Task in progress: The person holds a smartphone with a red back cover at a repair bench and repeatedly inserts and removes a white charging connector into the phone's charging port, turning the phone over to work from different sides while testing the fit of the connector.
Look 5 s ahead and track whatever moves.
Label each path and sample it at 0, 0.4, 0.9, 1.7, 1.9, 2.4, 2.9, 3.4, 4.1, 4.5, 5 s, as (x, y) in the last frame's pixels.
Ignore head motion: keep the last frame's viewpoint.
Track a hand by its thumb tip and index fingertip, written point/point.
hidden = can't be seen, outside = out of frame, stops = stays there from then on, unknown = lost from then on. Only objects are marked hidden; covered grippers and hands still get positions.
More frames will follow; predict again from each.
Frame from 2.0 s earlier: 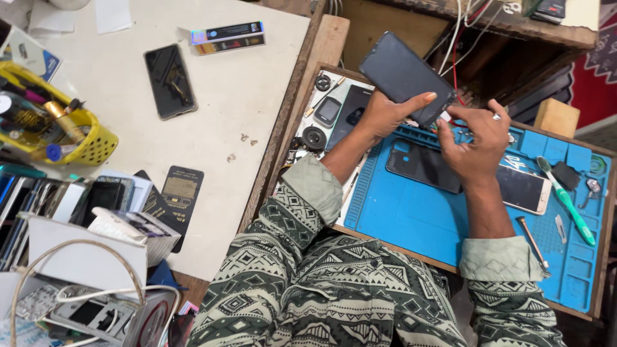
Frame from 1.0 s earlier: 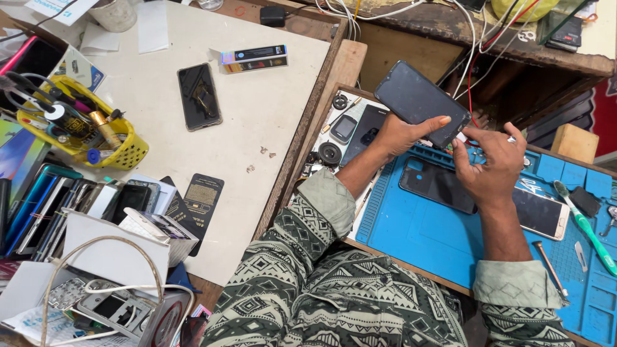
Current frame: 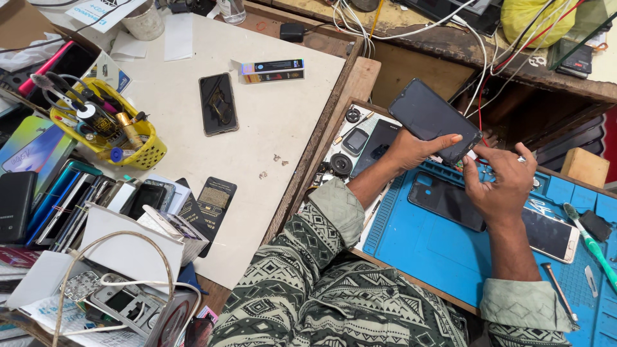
left hand: (457, 139)/(454, 132) (455, 140)/(451, 134) (453, 141)/(451, 135) (454, 142)/(451, 136) (454, 142)/(452, 134) (454, 143)/(451, 135) (453, 142)/(451, 135) (453, 143)/(451, 137) (453, 148)/(452, 142) stops

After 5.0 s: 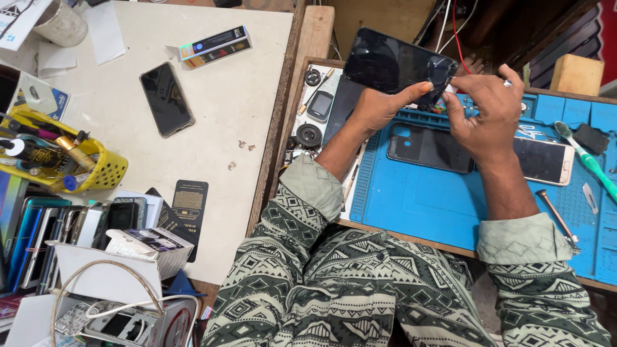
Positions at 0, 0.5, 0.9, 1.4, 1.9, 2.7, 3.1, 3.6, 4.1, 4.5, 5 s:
black smartphone with red battery: (400, 67) (399, 67) (392, 65) (390, 67) (389, 67) (391, 70) (388, 67) (396, 73) (403, 75) (399, 73) (383, 70)
red charging cable with white connector: (451, 89) (450, 89) (446, 86) (444, 89) (443, 89) (443, 88) (441, 88) (449, 92) (454, 103) (448, 102) (455, 89)
left hand: (425, 89)/(425, 82) (424, 90)/(423, 79) (417, 79)/(414, 72) (417, 84)/(414, 74) (417, 84)/(413, 74) (424, 86)/(421, 80) (419, 81)/(413, 71) (426, 92)/(424, 84) (419, 89)/(420, 83) (415, 86)/(415, 78) (387, 62)/(397, 63)
right hand: (449, 96)/(454, 90) (448, 96)/(453, 89) (456, 94)/(459, 93) (452, 95)/(455, 95) (449, 95)/(453, 96) (452, 96)/(455, 96) (449, 98)/(454, 96) (448, 101)/(453, 94) (448, 106)/(457, 106) (446, 104)/(454, 103) (457, 99)/(463, 87)

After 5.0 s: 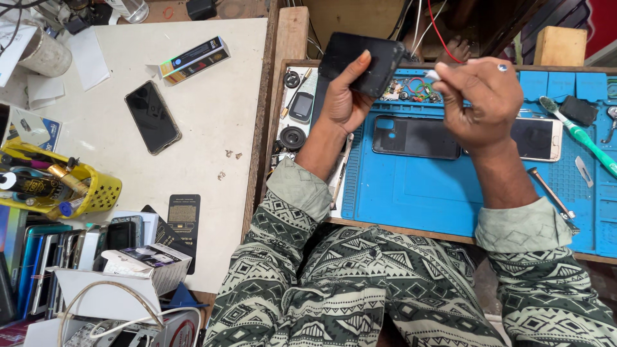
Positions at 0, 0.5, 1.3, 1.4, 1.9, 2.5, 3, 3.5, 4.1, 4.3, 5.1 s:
red charging cable with white connector: (433, 75) (403, 89) (407, 89) (408, 88) (416, 86) (414, 88) (417, 86) (421, 80) (420, 83) stops
left hand: (364, 56)/(376, 56) (362, 62)/(371, 65) (366, 67)/(364, 52) (368, 67)/(364, 51) (377, 74)/(371, 57) (382, 79)/(376, 63) (385, 77)/(378, 59) (388, 75)/(381, 59) (386, 75)/(380, 60) (385, 73)/(379, 60) (386, 82)/(381, 65)
right hand: (437, 85)/(441, 72) (405, 99)/(415, 93) (410, 97)/(422, 94) (411, 96)/(424, 94) (414, 94)/(429, 93) (413, 94)/(425, 91) (416, 90)/(426, 91) (420, 84)/(432, 88) (417, 86)/(428, 88) stops

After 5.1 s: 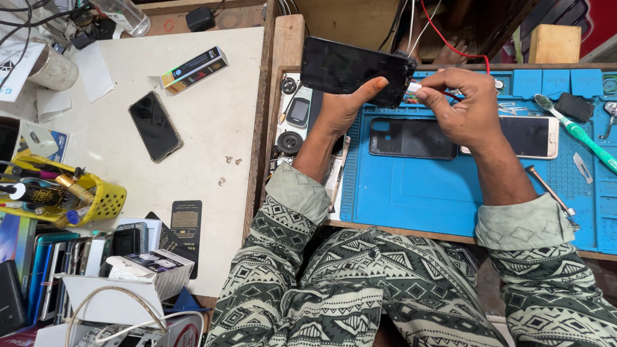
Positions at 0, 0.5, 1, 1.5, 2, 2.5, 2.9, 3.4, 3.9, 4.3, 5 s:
left hand: (381, 85)/(377, 69) (383, 84)/(379, 69) (391, 91)/(388, 77) (382, 85)/(379, 66) (380, 84)/(373, 66) (381, 84)/(374, 66) (382, 87)/(377, 68) (385, 87)/(380, 68) (383, 84)/(378, 66) (386, 85)/(382, 71) (387, 96)/(386, 84)
right hand: (416, 91)/(420, 90) (417, 90)/(420, 89) (417, 97)/(421, 94) (416, 96)/(417, 95) (410, 95)/(413, 97) (410, 96)/(414, 99) (411, 99)/(415, 101) (411, 96)/(413, 98) (406, 98)/(410, 101) (410, 96)/(412, 98) (413, 104)/(415, 100)

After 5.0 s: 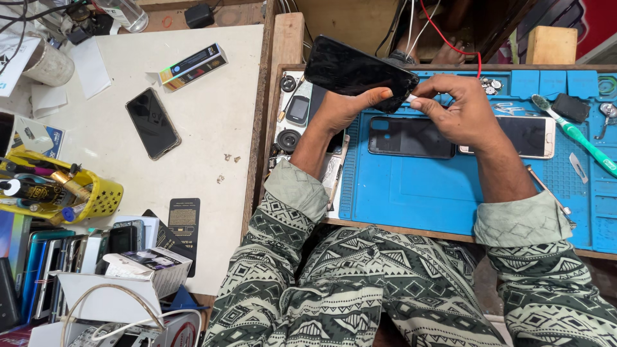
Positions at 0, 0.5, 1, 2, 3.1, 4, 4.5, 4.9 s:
black smartphone with red battery: (361, 73) (361, 73) (361, 72) (364, 72) (369, 74) (371, 73) (347, 71) (345, 71)
red charging cable with white connector: (412, 98) (411, 98) (411, 99) (413, 95) (416, 96) (426, 82) (398, 90) (398, 94)
left hand: (387, 96)/(385, 83) (387, 95)/(386, 83) (388, 95)/(386, 84) (393, 94)/(393, 84) (398, 97)/(397, 87) (388, 71)/(381, 39) (361, 59)/(360, 39) (367, 62)/(361, 44)
right hand: (412, 103)/(414, 99) (411, 103)/(413, 99) (411, 103)/(413, 99) (412, 100)/(414, 97) (412, 100)/(420, 98) (417, 93)/(415, 85) (405, 96)/(410, 90) (404, 100)/(409, 100)

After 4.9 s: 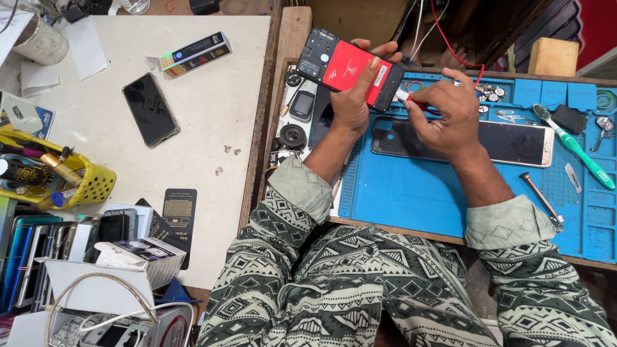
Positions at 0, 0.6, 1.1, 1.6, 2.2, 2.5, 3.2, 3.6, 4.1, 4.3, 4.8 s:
black smartphone with red battery: (351, 69) (349, 68) (350, 68) (353, 68) (357, 68) (365, 67) (382, 78) stops
red charging cable with white connector: (402, 95) (398, 97) (400, 97) (403, 98) (407, 95) (420, 87) (442, 74) stops
left hand: (374, 61)/(368, 43) (368, 58)/(368, 42) (371, 61)/(369, 42) (378, 64)/(373, 42) (385, 68)/(381, 42) (400, 80)/(390, 43) (421, 108)/(403, 46) stops
right hand: (408, 102)/(413, 102) (402, 105)/(410, 105) (403, 105)/(409, 105) (406, 105)/(412, 104) (412, 103)/(417, 101) (427, 94)/(432, 93) (455, 76)/(453, 75) stops

